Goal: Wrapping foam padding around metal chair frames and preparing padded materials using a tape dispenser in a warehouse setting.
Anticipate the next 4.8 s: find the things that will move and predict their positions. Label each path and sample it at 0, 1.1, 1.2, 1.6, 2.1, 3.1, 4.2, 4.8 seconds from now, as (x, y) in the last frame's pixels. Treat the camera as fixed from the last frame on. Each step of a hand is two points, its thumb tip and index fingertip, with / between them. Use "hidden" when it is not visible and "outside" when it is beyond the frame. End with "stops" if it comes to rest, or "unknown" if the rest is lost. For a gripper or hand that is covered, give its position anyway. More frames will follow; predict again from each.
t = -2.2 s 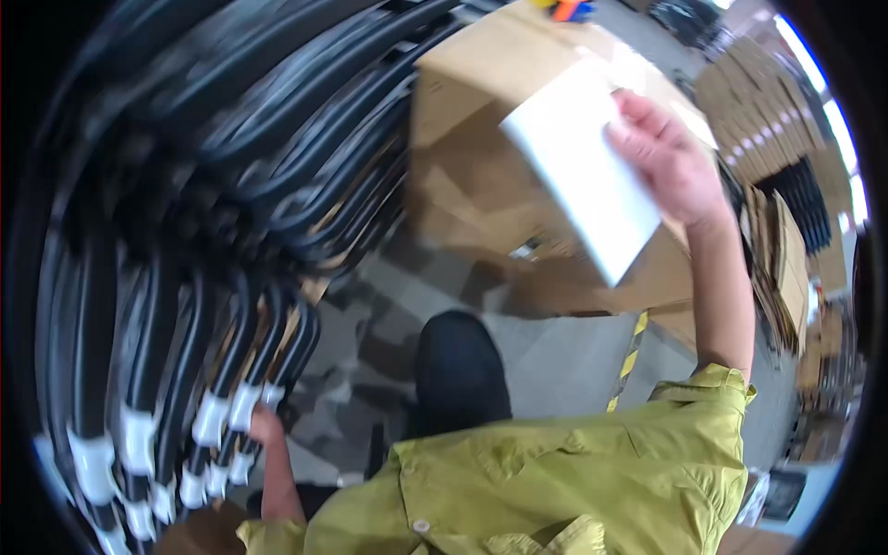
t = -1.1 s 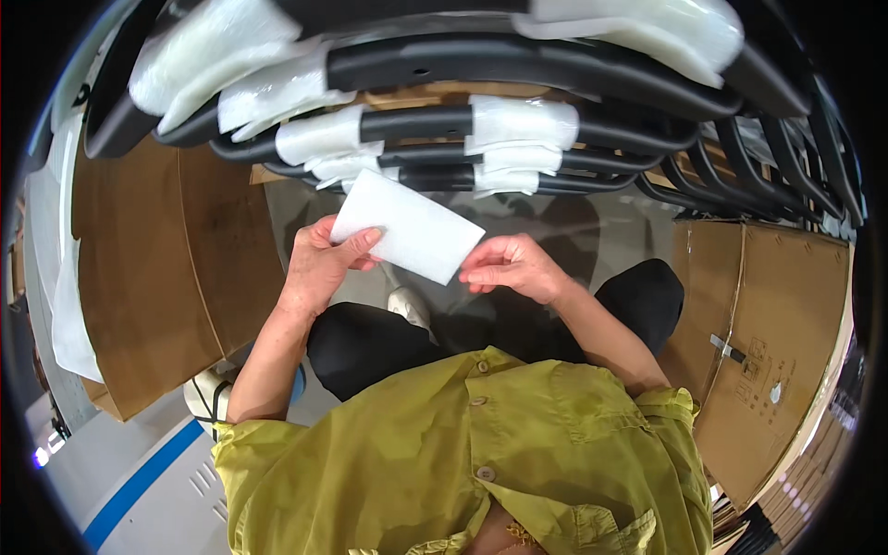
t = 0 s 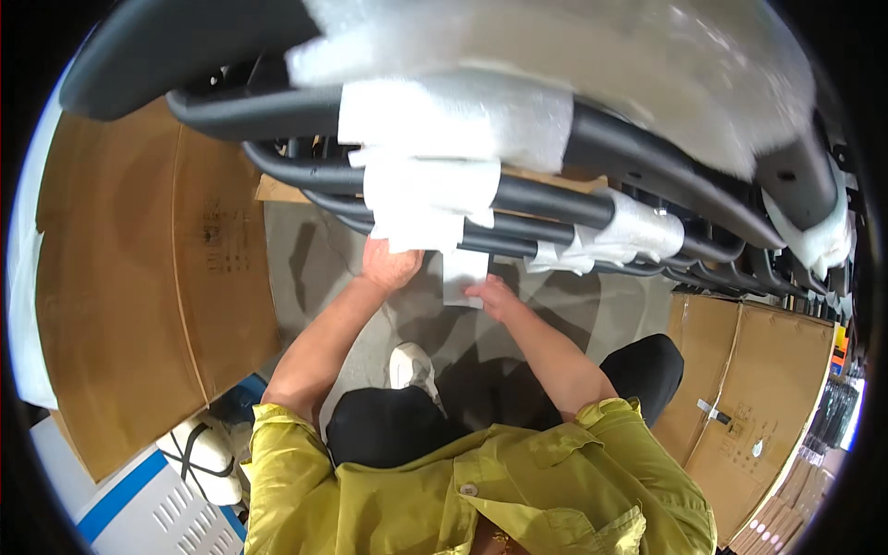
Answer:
white foam sheet: (463, 272) (445, 256) (450, 256) (454, 252) (448, 250) hidden hidden hidden
left hand: (421, 241)/(424, 223) (410, 271)/(416, 260) (420, 272)/(428, 259) (430, 262)/(435, 246) (433, 247)/(433, 234) (436, 254)/(433, 240) (440, 262)/(430, 227) (415, 247)/(411, 228)
right hand: (461, 292)/(462, 279) (439, 248)/(437, 245) (441, 248)/(440, 244) (437, 255)/(438, 263) (446, 248)/(439, 253) (474, 298)/(460, 303) (478, 286)/(473, 280) (535, 325)/(531, 318)

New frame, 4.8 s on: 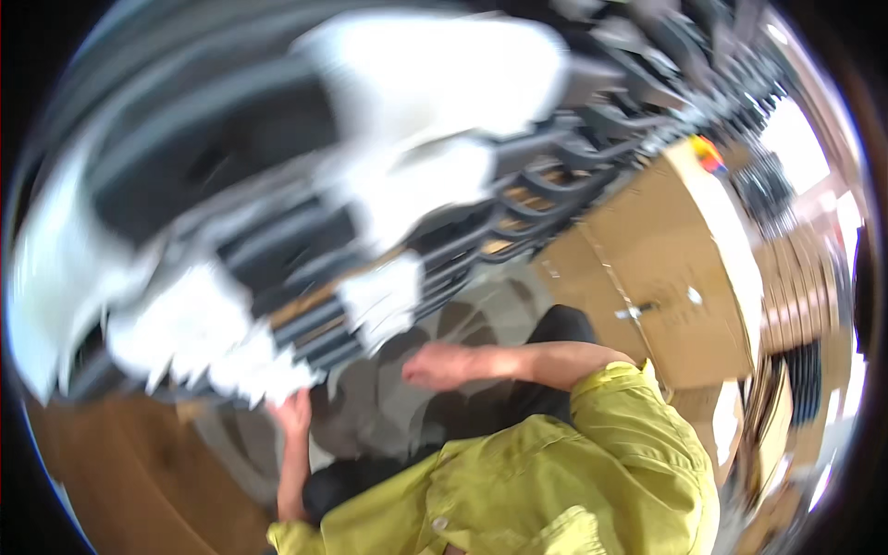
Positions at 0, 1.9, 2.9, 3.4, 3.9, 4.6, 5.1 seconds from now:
white foam sheet: hidden (708, 233) (364, 358) (357, 358) (363, 347) stops
left hand: (303, 386)/(290, 373) (431, 368)/(428, 347) (339, 339)/(325, 328) (341, 346)/(332, 335) (360, 358)/(358, 352) (359, 347)/(354, 343) (352, 351)/(347, 346)
right hand: (413, 383)/(409, 379) (714, 225)/(704, 209) (361, 338)/(353, 322) (367, 369)/(361, 365) (361, 352)/(357, 344) (364, 359)/(364, 361) (367, 355)/(369, 369)

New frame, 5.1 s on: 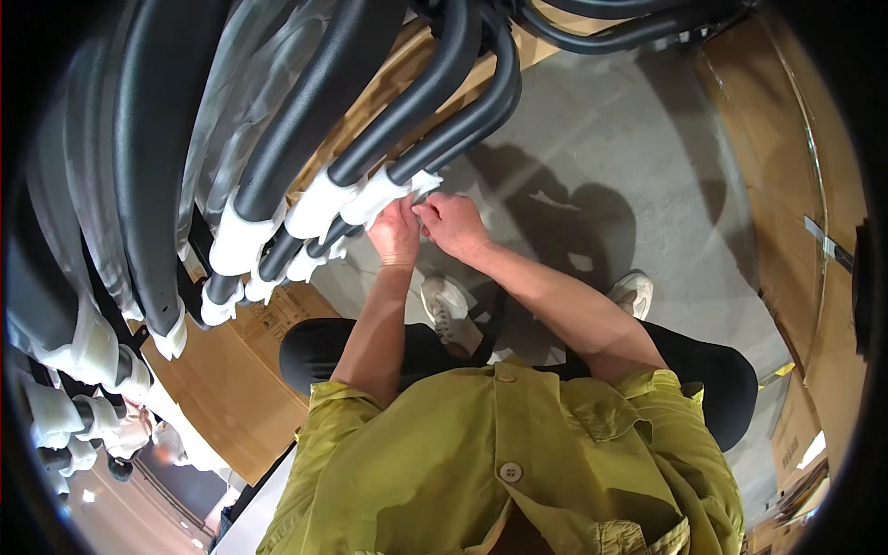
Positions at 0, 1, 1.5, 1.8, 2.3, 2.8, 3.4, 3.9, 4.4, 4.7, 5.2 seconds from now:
left hand: (408, 197)/(402, 192) (398, 192)/(395, 182) (394, 197)/(397, 185) (410, 247)/(399, 227) (405, 487)/(414, 431) (716, 359)/(672, 321) (794, 503)/(787, 498) unknown
right hand: (416, 206)/(428, 218) (400, 193)/(420, 164) (413, 178)/(420, 190) (608, 322)/(631, 296) (661, 427)/(673, 383) (760, 529)/(753, 520) unknown

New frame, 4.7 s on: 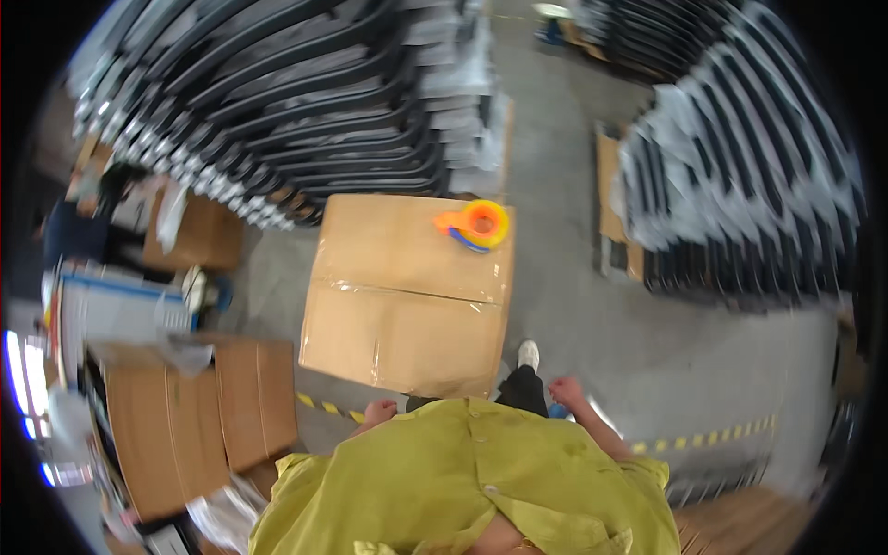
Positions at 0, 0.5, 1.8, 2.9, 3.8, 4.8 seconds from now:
large taped cardboard box: (408, 294) (408, 294) (408, 294) (408, 294) (375, 300) (309, 282)
left hand: (396, 407)/(395, 407) (450, 435)/(448, 432) (461, 366)/(456, 362) (508, 411)/(499, 415) (393, 399)/(397, 409) (314, 359)/(314, 375)
right hand: (549, 387)/(550, 391) (546, 351)/(551, 356) (529, 285)/(533, 284) (527, 223)/(527, 222) (462, 205)/(467, 218) (371, 190)/(377, 200)

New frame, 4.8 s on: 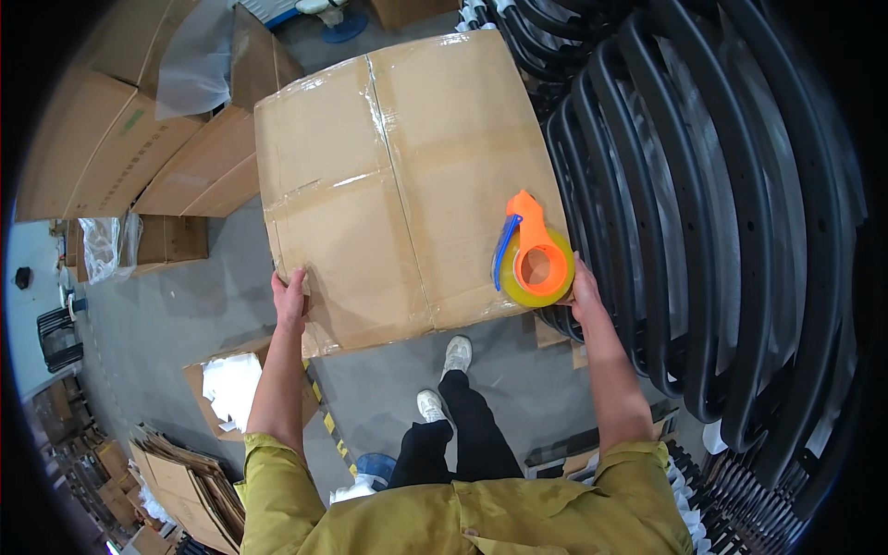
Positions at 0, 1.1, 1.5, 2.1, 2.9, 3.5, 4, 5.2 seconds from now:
orange and blue tape dispenser: (531, 254) (531, 254) (531, 254) (531, 254) (531, 254) (527, 251) (541, 239) (541, 239)
left hand: (301, 269)/(284, 268) (330, 466)/(331, 459) (333, 473)/(337, 470) (376, 512)/(379, 506) (295, 498)/(298, 497) (282, 473)/(286, 474) (261, 430)/(267, 443) (277, 490)/(279, 489)
right hand: (577, 252)/(562, 254) (434, 433)/(438, 436) (390, 394)/(399, 393) (411, 408)/(417, 400) (447, 533)/(447, 526) (513, 288)/(518, 278) (494, 335)/(500, 319) (382, 476)/(387, 465)

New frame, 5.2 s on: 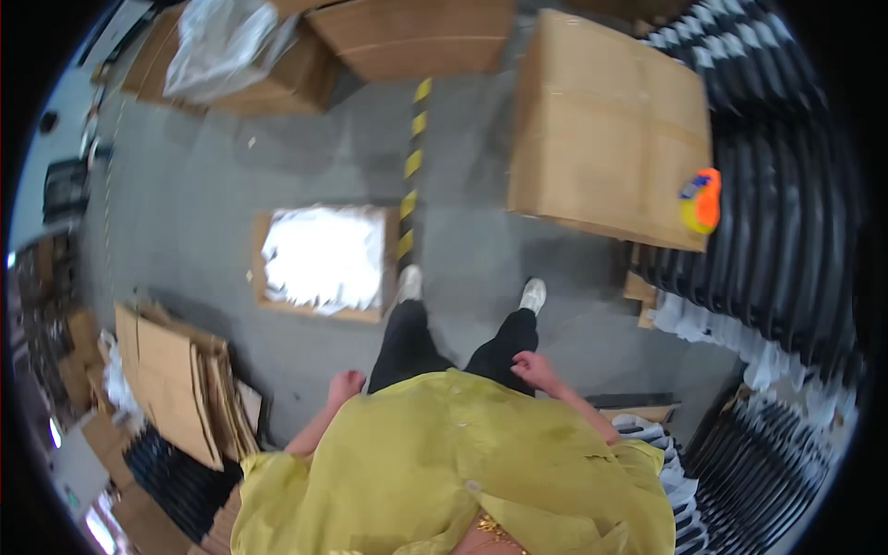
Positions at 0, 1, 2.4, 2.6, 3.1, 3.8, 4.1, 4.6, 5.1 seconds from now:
large taped cardboard box: (613, 132) (610, 137) (556, 146) (532, 160) (491, 119) (511, 116) stops
stool with white padded seat and blue base: (418, 413) (418, 413) (418, 413) (418, 413) (418, 413) (418, 413) (420, 414) (433, 411) (442, 374)
left hand: (363, 375)/(360, 376) (502, 106)/(499, 80) (445, 106)/(420, 108) (415, 182)/(394, 189) (386, 173)/(366, 181) (462, 389)/(450, 390) (453, 421)/(439, 435) (441, 429)/(421, 445) (414, 384)/(414, 389)
right hand: (517, 362)/(519, 354) (595, 217)/(592, 229) (634, 235)/(625, 238) (637, 216)/(632, 222) (616, 142)/(610, 151) (489, 287)/(495, 292) (381, 255)/(394, 258) (508, 311)/(506, 301) (555, 344)/(552, 340)

